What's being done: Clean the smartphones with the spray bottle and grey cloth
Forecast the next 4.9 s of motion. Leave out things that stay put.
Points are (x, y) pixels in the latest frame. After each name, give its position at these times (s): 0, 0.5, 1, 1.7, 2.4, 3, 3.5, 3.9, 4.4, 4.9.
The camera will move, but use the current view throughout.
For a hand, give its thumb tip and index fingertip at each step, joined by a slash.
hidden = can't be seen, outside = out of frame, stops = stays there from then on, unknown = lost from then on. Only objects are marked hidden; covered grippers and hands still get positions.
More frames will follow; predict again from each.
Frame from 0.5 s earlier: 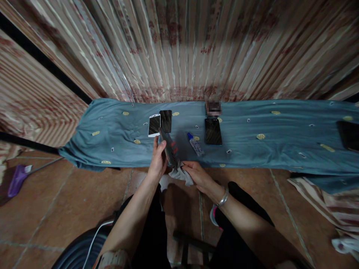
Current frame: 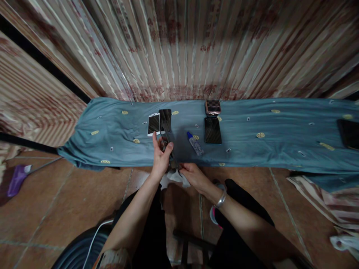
dark green phone case: (168, 150) (168, 150) (171, 147) (184, 151) (186, 166) (186, 165) (183, 163) (184, 159) (185, 163) (184, 164)
black smartphone: hidden (166, 145) (169, 144) (181, 151) hidden hidden hidden (182, 155) (185, 163) (184, 164)
grey cloth: (178, 176) (178, 167) (183, 171) (189, 170) (195, 155) (196, 152) (195, 154) (192, 160) (198, 162) (200, 162)
left hand: (173, 142)/(155, 130) (173, 142)/(155, 130) (179, 146)/(162, 133) (190, 156)/(177, 140) (197, 164)/(189, 146) (195, 165)/(187, 144) (191, 161)/(182, 141) (192, 164)/(177, 139) (186, 156)/(177, 139) (180, 152)/(179, 156)
right hand: (176, 171)/(174, 173) (180, 167)/(173, 163) (179, 165)/(176, 163) (185, 155)/(183, 151) (195, 145)/(193, 140) (199, 148)/(191, 142) (193, 146)/(189, 144) (190, 146)/(186, 149) (192, 147)/(190, 150) (193, 145)/(192, 148)

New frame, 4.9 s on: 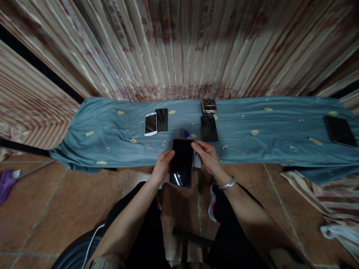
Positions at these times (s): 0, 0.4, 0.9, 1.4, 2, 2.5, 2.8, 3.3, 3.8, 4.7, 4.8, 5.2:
dark green phone case: (182, 163) (179, 164) (179, 165) (180, 165) (180, 165) (177, 164) (173, 168) (170, 170) (166, 176) (178, 184) (178, 178) (174, 147)
black smartphone: (182, 163) (179, 164) (179, 165) (180, 165) (180, 165) (178, 164) (175, 168) (173, 170) (170, 175) (189, 158) (194, 151) (204, 146)
grey cloth: (197, 160) (198, 158) (198, 159) (199, 159) (198, 152) (199, 161) (199, 164) (198, 167) (195, 173) (212, 158) (217, 155) (226, 151)
left hand: (178, 151)/(177, 154) (176, 151)/(174, 156) (175, 151)/(175, 155) (176, 151)/(176, 154) (177, 153)/(175, 156) (174, 152)/(173, 157) (170, 152)/(174, 156) (169, 152)/(173, 158) (168, 152)/(172, 155) (180, 158)/(181, 160) (178, 156)/(178, 158) (170, 137)/(170, 138)
right hand: (191, 143)/(189, 146) (191, 144)/(188, 142) (192, 143)/(189, 147) (193, 142)/(189, 146) (196, 147)/(193, 149) (187, 150)/(192, 156) (184, 151)/(191, 159) (183, 154)/(192, 163) (180, 162)/(187, 170) (204, 141)/(208, 151) (210, 137)/(213, 146) (223, 133)/(225, 140)

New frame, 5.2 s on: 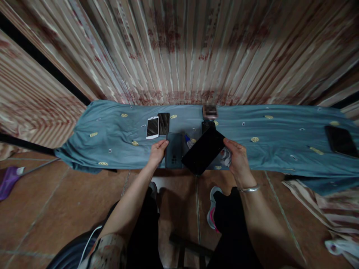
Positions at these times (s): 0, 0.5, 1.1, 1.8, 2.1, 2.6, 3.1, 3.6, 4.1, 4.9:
black smartphone: (204, 151) (205, 150) (204, 151) (198, 155) (193, 158) (192, 159) (187, 155) (190, 164) (189, 162) (182, 154)
grey cloth: (225, 157) (229, 156) (227, 157) (221, 157) (216, 158) (210, 140) (201, 141) (193, 143) (198, 140) (198, 149)
left hand: (171, 141)/(171, 142) (174, 141)/(170, 132) (177, 144)/(171, 132) (180, 145)/(194, 154) (181, 151)/(202, 159) (180, 152)/(198, 161) (176, 150)/(185, 154) (188, 158)/(197, 166) (186, 158)/(195, 167) (173, 152)/(187, 155)
right hand: (222, 139)/(225, 146) (225, 138)/(226, 147) (223, 139)/(224, 147) (217, 139)/(218, 147) (210, 141)/(211, 148) (215, 134)/(210, 131) (183, 166)/(171, 156) (198, 146)/(192, 134) (202, 141)/(198, 134) (199, 136)/(195, 145)

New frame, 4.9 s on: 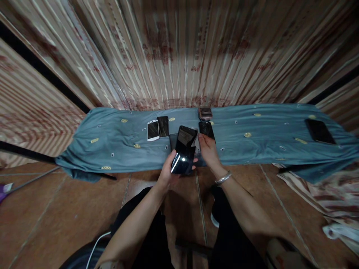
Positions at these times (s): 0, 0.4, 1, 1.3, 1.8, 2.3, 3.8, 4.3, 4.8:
black smartphone: (184, 151) (176, 149) (162, 144) (160, 143) (159, 146) (161, 145) (185, 159) (182, 155) (175, 151)
grey cloth: (198, 145) (186, 148) (174, 161) (174, 164) (172, 155) (160, 158) (182, 138) (185, 138) (180, 138)
left hand: (175, 150)/(189, 151) (168, 148)/(176, 146) (152, 143)/(166, 139) (149, 143)/(165, 139) (152, 143)/(164, 142) (155, 144)/(167, 145) (180, 152)/(188, 148) (176, 151)/(184, 147) (169, 148)/(180, 145)
right hand: (198, 133)/(195, 143) (187, 137)/(188, 148) (170, 150)/(171, 161) (169, 155)/(167, 162) (175, 158)/(172, 153) (168, 162)/(158, 155) (184, 137)/(179, 133) (187, 136)/(183, 133) (185, 141)/(178, 136)

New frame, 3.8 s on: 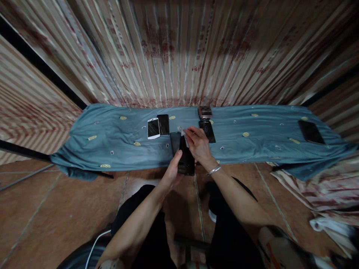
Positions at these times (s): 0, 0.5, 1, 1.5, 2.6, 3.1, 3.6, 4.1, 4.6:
black smartphone: (187, 157) (184, 154) (178, 149) (172, 147) (174, 143) (181, 152) (186, 155) (182, 148) (173, 144)
grey cloth: (185, 136) (187, 136) (181, 136) (174, 145) (167, 160) (175, 147) (190, 135) (190, 142) (181, 150)
left hand: (182, 150)/(190, 147) (178, 149)/(185, 145) (171, 146)/(182, 143) (166, 144)/(174, 142) (157, 145)/(177, 142) (170, 145)/(185, 142) (183, 149)/(188, 148) (177, 146)/(183, 143) (168, 141)/(176, 137)
right hand: (186, 135)/(181, 131) (189, 134)/(184, 131) (187, 139)/(180, 134) (181, 148)/(173, 144) (176, 165)/(165, 158) (183, 151)/(174, 145) (192, 137)/(186, 131) (190, 135)/(190, 140) (180, 144)/(180, 148)

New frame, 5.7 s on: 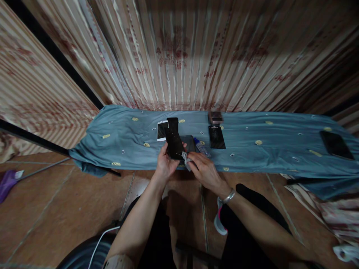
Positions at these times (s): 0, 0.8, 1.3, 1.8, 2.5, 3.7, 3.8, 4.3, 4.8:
black smartphone: (174, 143) (179, 144) (185, 143) (187, 144) (194, 159) (191, 153) (190, 153) stops
grey cloth: (186, 160) (178, 161) (180, 161) (181, 162) (194, 144) (198, 144) stops
left hand: (168, 142)/(177, 138) (174, 146)/(182, 143) (171, 145)/(190, 145) (170, 143)/(191, 147) (189, 149)/(199, 147) (187, 148)/(193, 145) (185, 148)/(194, 146) (186, 148)/(191, 144) (187, 148)/(190, 144)
right hand: (188, 161)/(183, 158) (185, 168)/(176, 160) (186, 163)/(179, 154) (187, 166)/(178, 158) (198, 149)/(191, 139) (202, 143)/(197, 135) (201, 144)/(196, 136) (198, 150)/(193, 141) (202, 146)/(195, 137)

